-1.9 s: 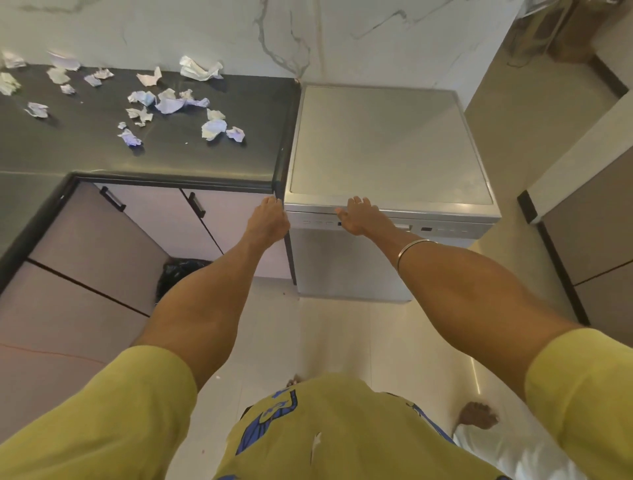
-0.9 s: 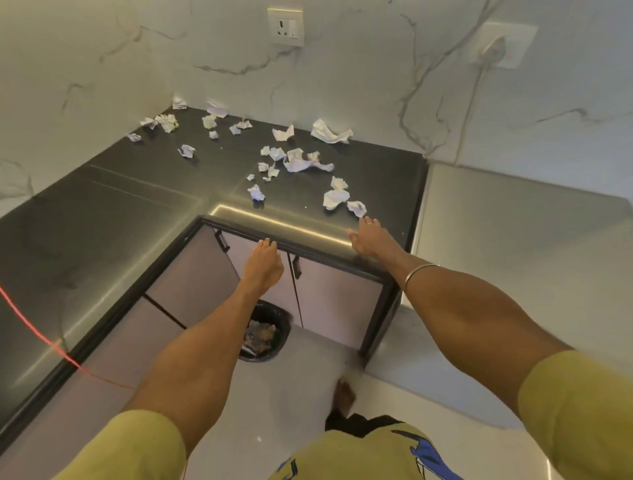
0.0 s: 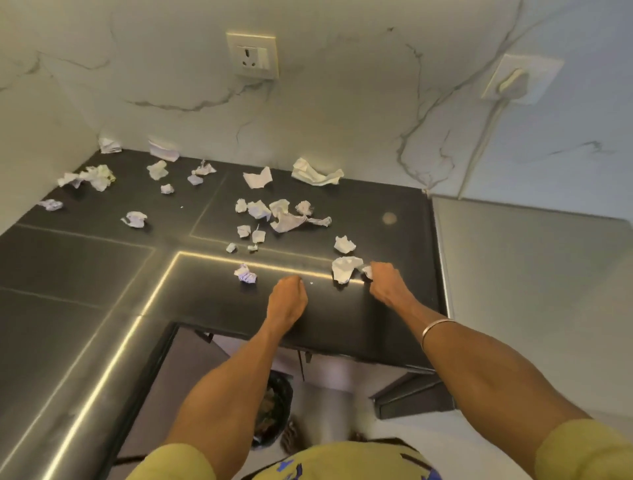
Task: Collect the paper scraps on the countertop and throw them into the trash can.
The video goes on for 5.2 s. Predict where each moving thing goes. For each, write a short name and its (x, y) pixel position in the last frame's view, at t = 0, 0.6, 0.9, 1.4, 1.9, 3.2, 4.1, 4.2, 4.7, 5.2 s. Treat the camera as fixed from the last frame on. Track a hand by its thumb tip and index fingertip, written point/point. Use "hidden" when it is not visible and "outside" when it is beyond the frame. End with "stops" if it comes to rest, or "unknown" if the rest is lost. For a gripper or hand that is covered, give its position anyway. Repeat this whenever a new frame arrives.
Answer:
small lilac crumpled paper: (367, 271) (369, 241) (336, 227) (281, 277) (288, 278) hidden hidden hidden hidden hidden
wide white paper scrap: (345, 268) (345, 268) (345, 268) (327, 262) (340, 256) (273, 264) hidden hidden hidden hidden
crumpled paper with blue writing: (245, 275) (245, 275) (245, 275) (245, 275) (245, 275) (245, 275) (240, 274) (239, 274) (220, 263) hidden
left hand: (298, 282)/(297, 295) (292, 264)/(298, 273) (289, 244)/(302, 256) (281, 260)/(294, 266) (290, 259)/(299, 264) (274, 255)/(276, 251) (205, 252)/(212, 264) (184, 262)/(194, 273) (183, 270)/(200, 282) (210, 265)/(217, 274)
right hand: (377, 280)/(374, 275) (367, 243)/(368, 250) (331, 229)/(334, 229) (318, 237)/(319, 247) (332, 263)/(340, 262) (332, 243)/(333, 237) (229, 259)/(214, 251) (230, 256)/(220, 245) (208, 264)/(210, 265) (203, 272)/(210, 284)

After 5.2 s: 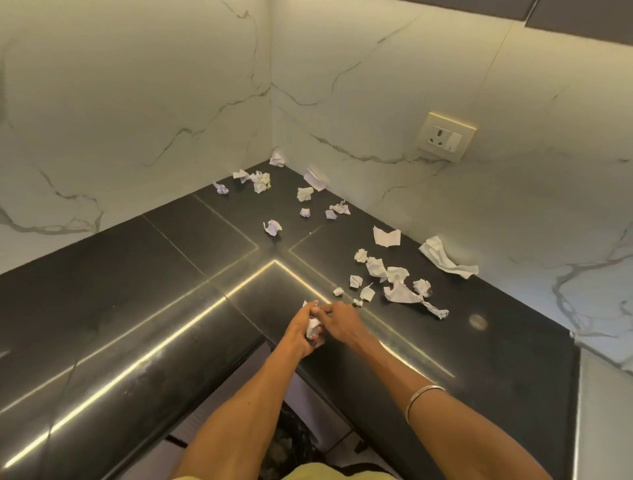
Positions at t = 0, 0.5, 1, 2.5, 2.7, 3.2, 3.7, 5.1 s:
long twisted paper scrap: (409, 298) (409, 298) (395, 296) (357, 287) (357, 286) (348, 283) (345, 276) hidden
crumpled paper ball: (422, 287) (422, 287) (422, 287) (422, 287) (422, 287) (421, 282) (397, 268) (283, 427)
left hand: (321, 304)/(323, 316) (327, 291)/(335, 292) (341, 284)/(345, 296) (365, 278)/(362, 281) (364, 276)/(364, 280) (355, 273)/(354, 277) (349, 269)/(345, 272) (280, 418)/(278, 422)
right hand: (314, 309)/(313, 321) (378, 296)/(367, 288) (390, 307)/(395, 283) (426, 308)/(438, 296) (434, 304)/(438, 293) (407, 284)/(418, 278) (392, 262)/(393, 258) (291, 424)/(281, 419)

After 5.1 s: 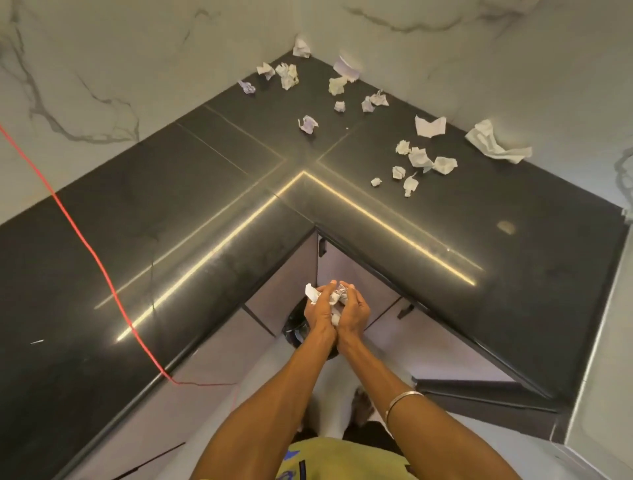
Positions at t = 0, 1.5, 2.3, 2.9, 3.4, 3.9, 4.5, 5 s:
tiny white paper ball: (376, 182) (376, 182) (376, 182) (376, 182) (376, 182) (376, 170) (371, 150) hidden
white paper scrap with tail: (410, 185) (410, 185) (410, 185) (410, 185) (410, 185) (408, 179) (375, 154) (374, 159)
left hand: (338, 287)/(335, 292) (327, 304)/(336, 315) (333, 272)/(328, 278) (361, 234)/(365, 236) (383, 189)/(375, 176) (379, 168)/(380, 171) (373, 142)/(382, 144) (377, 149)/(380, 147)
right hand: (348, 290)/(340, 287) (344, 305)/(340, 314) (351, 272)/(349, 275) (402, 245)/(401, 229) (413, 192)/(427, 180) (412, 175)/(411, 175) (377, 149)/(375, 147) (395, 166)/(399, 158)

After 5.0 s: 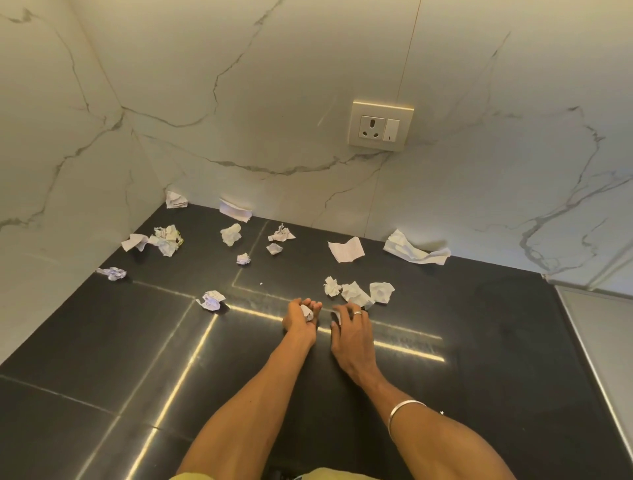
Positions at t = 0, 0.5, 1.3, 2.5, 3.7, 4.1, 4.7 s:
small square paper scrap: (336, 317) (312, 310) hidden hidden hidden hidden hidden
white crumpled paper: (356, 294) (356, 294) (353, 293) (321, 298) hidden hidden hidden
white paper scrap: (381, 292) (381, 292) (381, 292) (353, 306) (307, 311) hidden hidden
small white paper ball: (331, 286) (331, 286) (331, 286) (331, 286) (330, 294) (305, 289) hidden
left hand: (305, 304)/(309, 302) (308, 302)/(317, 296) (321, 286)/(328, 289) (314, 286)/(336, 295) (292, 271)/(304, 296) (299, 281)/(312, 288) (307, 281)/(312, 290)
right hand: (335, 322)/(336, 310) (324, 295)/(315, 294) (352, 296)/(359, 281) (326, 294)/(323, 282) (336, 299)/(330, 289) (314, 286)/(308, 284) (326, 282)/(315, 272)

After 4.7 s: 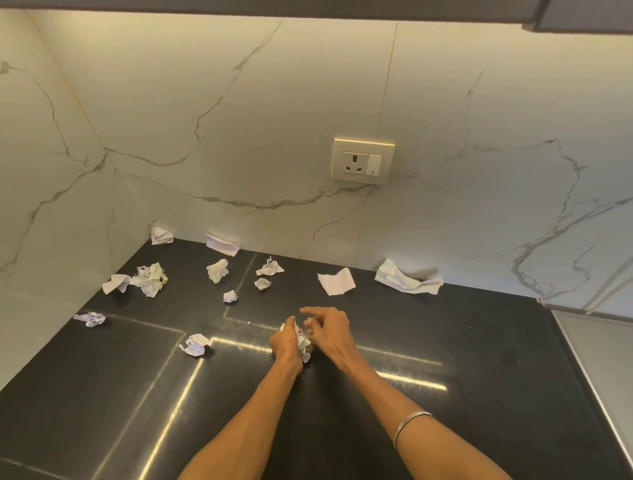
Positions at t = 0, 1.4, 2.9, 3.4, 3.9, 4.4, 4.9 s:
folded pale pink paper: (336, 282) (299, 312) (327, 323) hidden hidden hidden hidden
long white paper strip: (408, 280) (408, 280) (409, 289) (320, 300) (324, 347) (333, 381) (325, 399)
left hand: (296, 319)/(301, 328) (294, 312)/(305, 320) (333, 318)/(331, 323) (315, 318)/(325, 324) (311, 327)/(334, 337) (337, 368)/(344, 370) (332, 383)/(332, 393)
right hand: (315, 321)/(303, 311) (305, 324)/(304, 313) (394, 300)/(400, 291) (322, 311)/(325, 297) (331, 339)/(328, 347) (335, 366)/(334, 369) (337, 380)/(330, 402)

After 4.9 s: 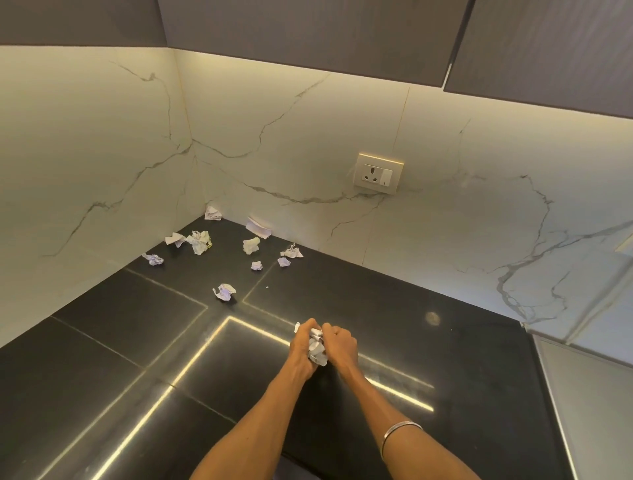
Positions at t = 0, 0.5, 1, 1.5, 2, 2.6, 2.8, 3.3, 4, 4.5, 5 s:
long white paper strip: (315, 334) (306, 359) (307, 386) outside outside outside outside outside outside hidden hidden
left hand: (322, 329)/(320, 336) (313, 353)/(320, 358) (312, 378)/(317, 385) outside outside outside outside outside outside outside outside
right hand: (327, 328)/(318, 343) (319, 354)/(315, 357) (320, 379)/(310, 382) outside outside outside outside outside outside outside outside

